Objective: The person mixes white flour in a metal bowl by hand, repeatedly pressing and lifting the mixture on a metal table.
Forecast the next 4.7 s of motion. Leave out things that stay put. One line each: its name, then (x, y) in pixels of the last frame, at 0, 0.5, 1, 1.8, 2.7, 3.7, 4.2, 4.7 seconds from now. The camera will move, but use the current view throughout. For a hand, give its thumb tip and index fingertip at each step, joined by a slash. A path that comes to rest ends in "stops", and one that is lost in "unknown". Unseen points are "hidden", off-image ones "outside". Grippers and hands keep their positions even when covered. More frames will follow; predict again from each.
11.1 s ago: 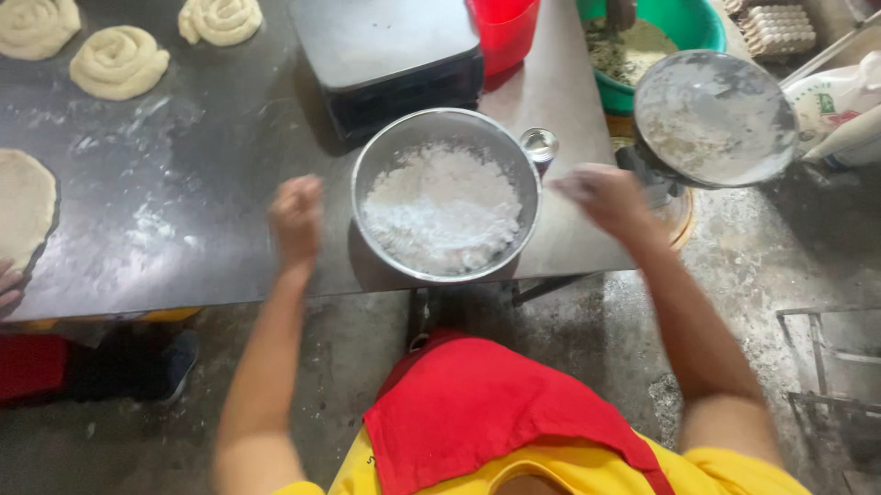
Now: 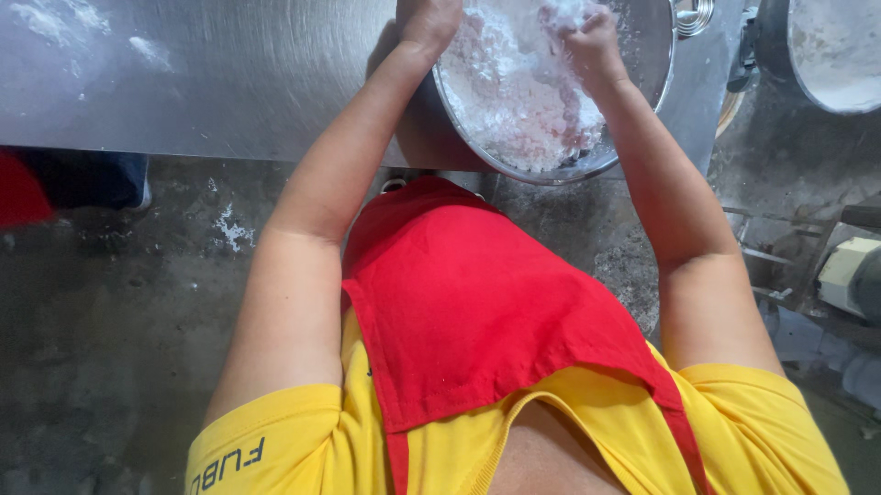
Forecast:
right hand: (550, 26)/(550, 22) (598, 0)/outside (525, 38)/(522, 22) (572, 17)/outside (516, 36)/(515, 23) (564, 7)/(554, 3) outside (548, 24)/outside

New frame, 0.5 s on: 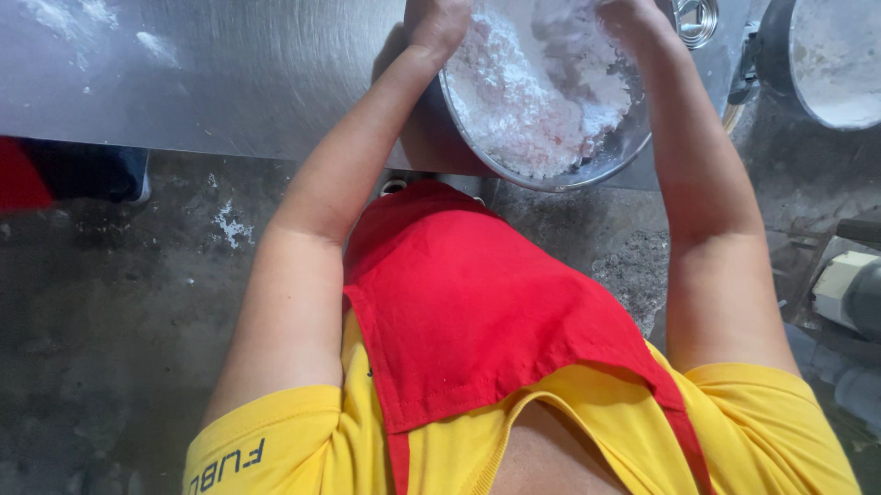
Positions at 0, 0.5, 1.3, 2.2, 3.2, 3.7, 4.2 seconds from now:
right hand: (601, 7)/(596, 4) (529, 42)/(526, 26) (578, 22)/(573, 1) (519, 41)/(519, 27) (570, 12)/(560, 8) outside (551, 29)/outside

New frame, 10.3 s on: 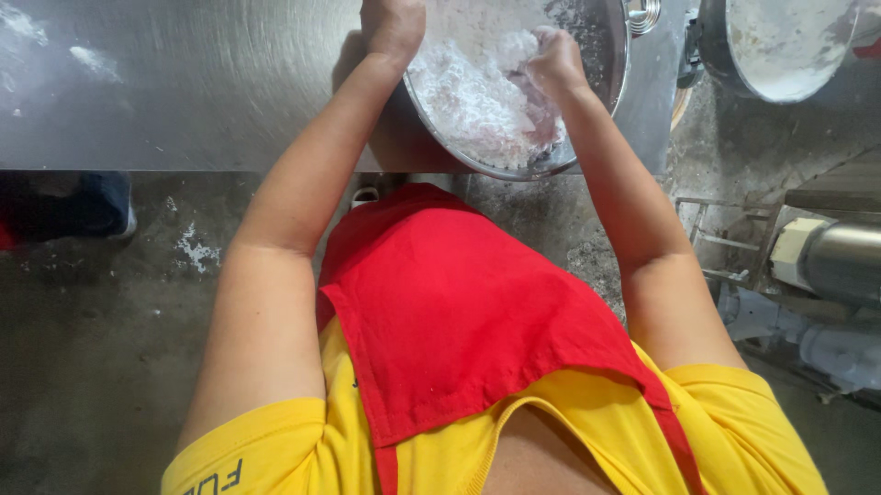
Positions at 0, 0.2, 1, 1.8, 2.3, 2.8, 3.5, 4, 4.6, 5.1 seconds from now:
white flour mixture: (490, 88) (490, 82) (490, 73) (492, 89) (469, 134) (454, 74) (452, 51) (495, 95) (509, 80) (515, 80)
right hand: (527, 65)/(527, 36) (546, 34)/(540, 9) (567, 10)/(536, 15) (555, 64)/(536, 75) (519, 79)/(498, 92) (504, 36)/(480, 66) (492, 23)/(481, 39) (535, 76)/(521, 83) (555, 57)/(534, 78) (583, 66)/(551, 50)

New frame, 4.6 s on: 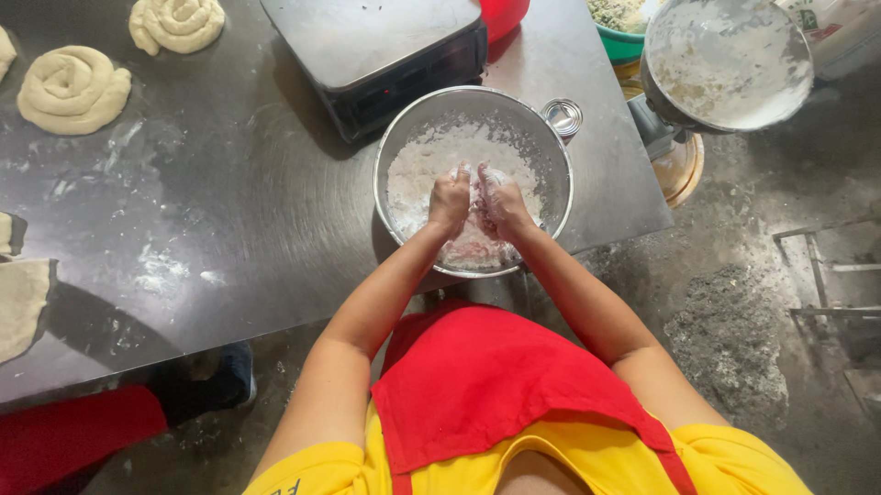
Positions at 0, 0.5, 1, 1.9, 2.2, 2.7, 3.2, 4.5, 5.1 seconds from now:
left hand: (466, 167)/(467, 184) (470, 172)/(474, 176) (459, 164)/(461, 182) (443, 154)/(453, 180) (468, 168)/(469, 172) (449, 160)/(459, 180) (450, 158)/(458, 170) (452, 167)/(457, 157) (449, 165)/(457, 162)
right hand: (483, 167)/(478, 185) (498, 166)/(476, 164) (483, 171)/(476, 182) (479, 176)/(467, 173) (482, 176)/(472, 171) (481, 179)/(470, 175) (490, 164)/(484, 158) (500, 157)/(491, 173) (494, 153)/(484, 157)

